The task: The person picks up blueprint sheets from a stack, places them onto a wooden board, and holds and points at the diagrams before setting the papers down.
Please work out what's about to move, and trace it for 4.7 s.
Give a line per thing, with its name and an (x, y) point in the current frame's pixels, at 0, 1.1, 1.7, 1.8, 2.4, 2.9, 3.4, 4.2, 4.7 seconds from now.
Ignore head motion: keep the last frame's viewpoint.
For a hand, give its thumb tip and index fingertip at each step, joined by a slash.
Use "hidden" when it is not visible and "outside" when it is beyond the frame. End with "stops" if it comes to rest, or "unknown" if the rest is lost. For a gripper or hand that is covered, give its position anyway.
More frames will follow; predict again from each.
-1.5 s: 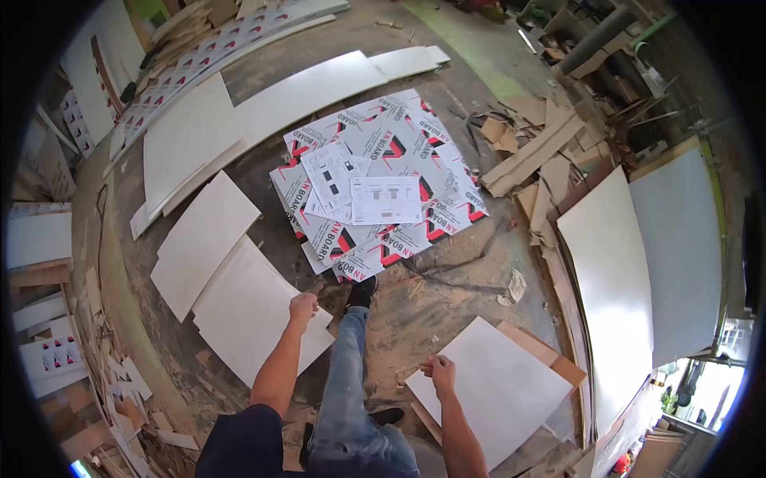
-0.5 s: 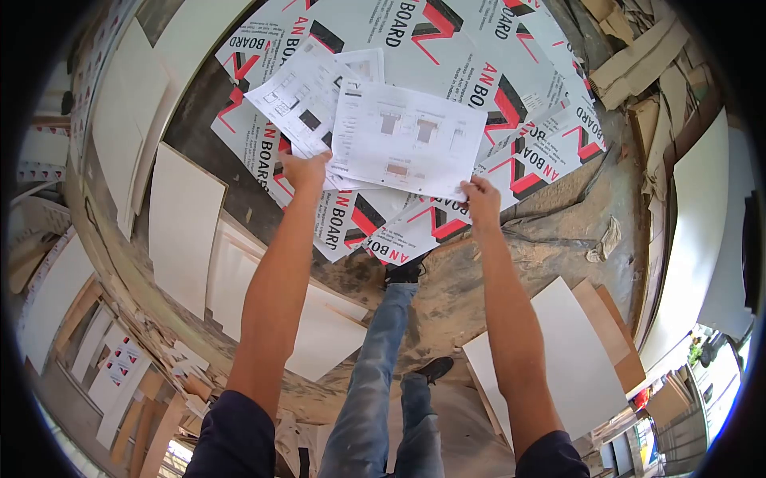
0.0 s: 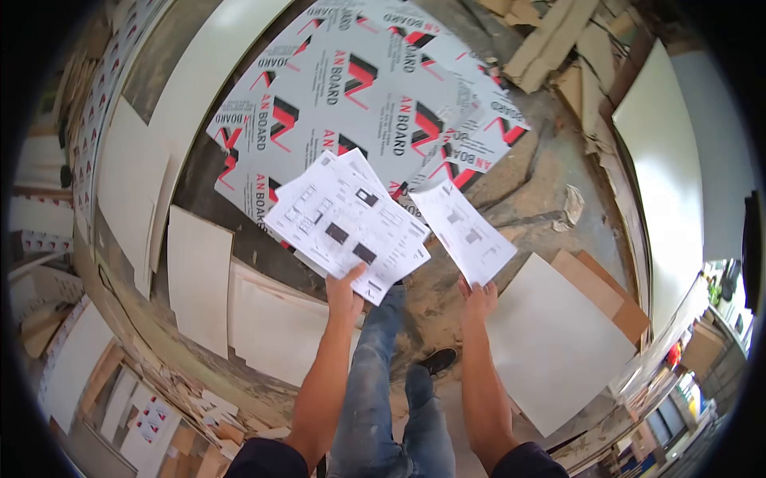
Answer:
bunch of blueprint sheets with black diagrams: (348, 223) outside outside outside outside stops
single blueprint sheet with gray diagrams: (463, 232) outside outside outside hidden hidden hidden hidden hidden
left hand: (366, 273)/(351, 252) outside outside outside outside outside outside unknown
right hand: (473, 287)/(480, 279) outside outside outside outside stops

